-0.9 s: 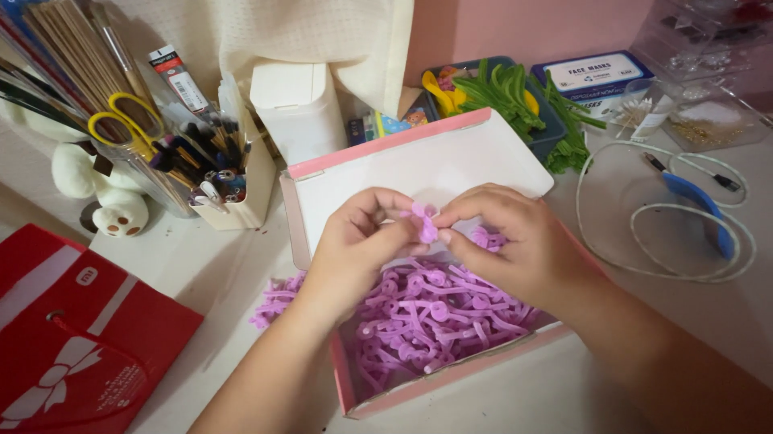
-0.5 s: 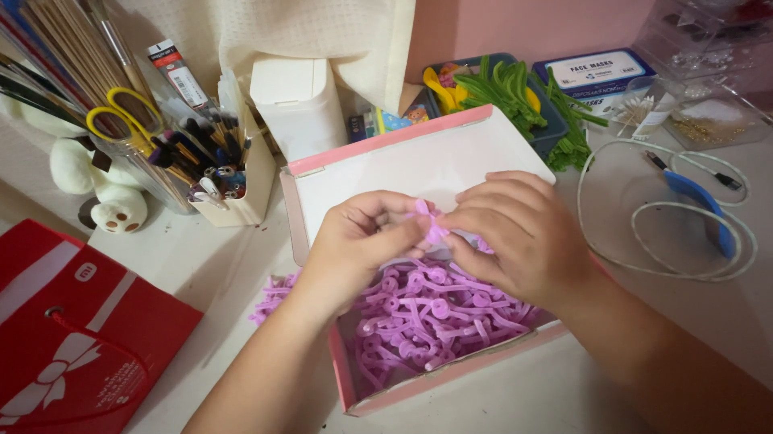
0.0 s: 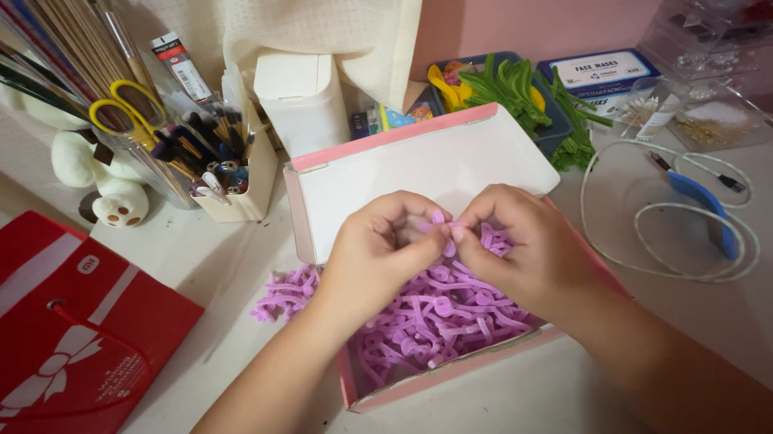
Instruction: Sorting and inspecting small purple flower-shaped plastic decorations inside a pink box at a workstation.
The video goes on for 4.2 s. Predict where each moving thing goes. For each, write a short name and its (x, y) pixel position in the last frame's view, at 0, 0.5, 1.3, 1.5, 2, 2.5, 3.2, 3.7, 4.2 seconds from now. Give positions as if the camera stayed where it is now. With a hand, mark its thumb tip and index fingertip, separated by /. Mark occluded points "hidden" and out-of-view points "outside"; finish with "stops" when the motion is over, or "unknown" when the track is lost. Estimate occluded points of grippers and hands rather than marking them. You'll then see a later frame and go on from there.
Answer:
small purple flower decoration: (443, 231) (429, 240) (438, 241) (437, 233) (443, 241) (433, 227) (443, 229) (432, 215) (440, 219)
left hand: (447, 237)/(445, 219) (426, 232)/(432, 235) (441, 262)/(450, 241) (443, 248)/(442, 232) (447, 256)/(445, 249) (424, 227)/(430, 225) (446, 243)/(447, 237) (430, 224)/(431, 217) (443, 232)/(444, 227)
right hand: (457, 233)/(460, 232) (454, 241)/(441, 235) (456, 245)/(473, 263) (454, 239)/(455, 239) (455, 244)/(464, 248) (459, 237)/(448, 213) (451, 233)/(469, 255) (481, 193)/(461, 226) (453, 226)/(449, 221)

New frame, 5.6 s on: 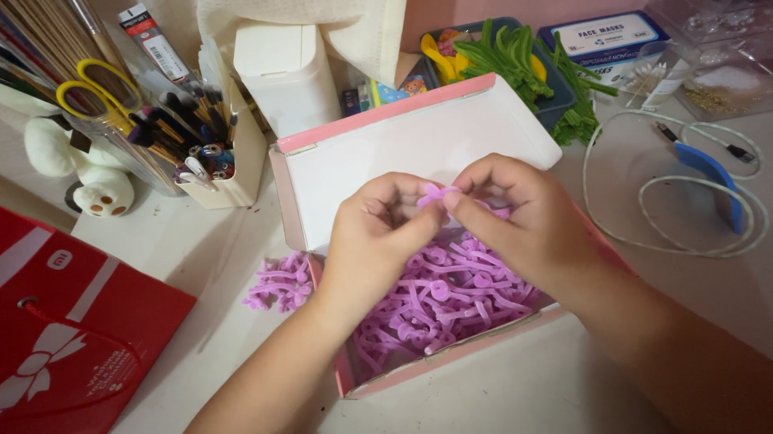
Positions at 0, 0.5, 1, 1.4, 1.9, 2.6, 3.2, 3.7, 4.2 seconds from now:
small purple flower decoration: (436, 195) (434, 201) (442, 207) (436, 195) (425, 195) (426, 197) (436, 207) (436, 210) (440, 215)
left hand: (443, 207)/(441, 197) (432, 213)/(433, 205) (438, 217)/(438, 217) (434, 200)/(439, 193) (427, 201)/(428, 196) (422, 205)/(432, 199) (438, 213)/(438, 213) (447, 227)/(453, 205) (416, 210)/(449, 201)
right hand: (449, 196)/(454, 201) (448, 210)/(453, 199) (456, 212)/(465, 213) (450, 195)/(448, 201) (446, 209)/(448, 208) (444, 209)/(444, 199) (456, 217)/(460, 213) (446, 208)/(440, 198) (457, 197)/(448, 203)

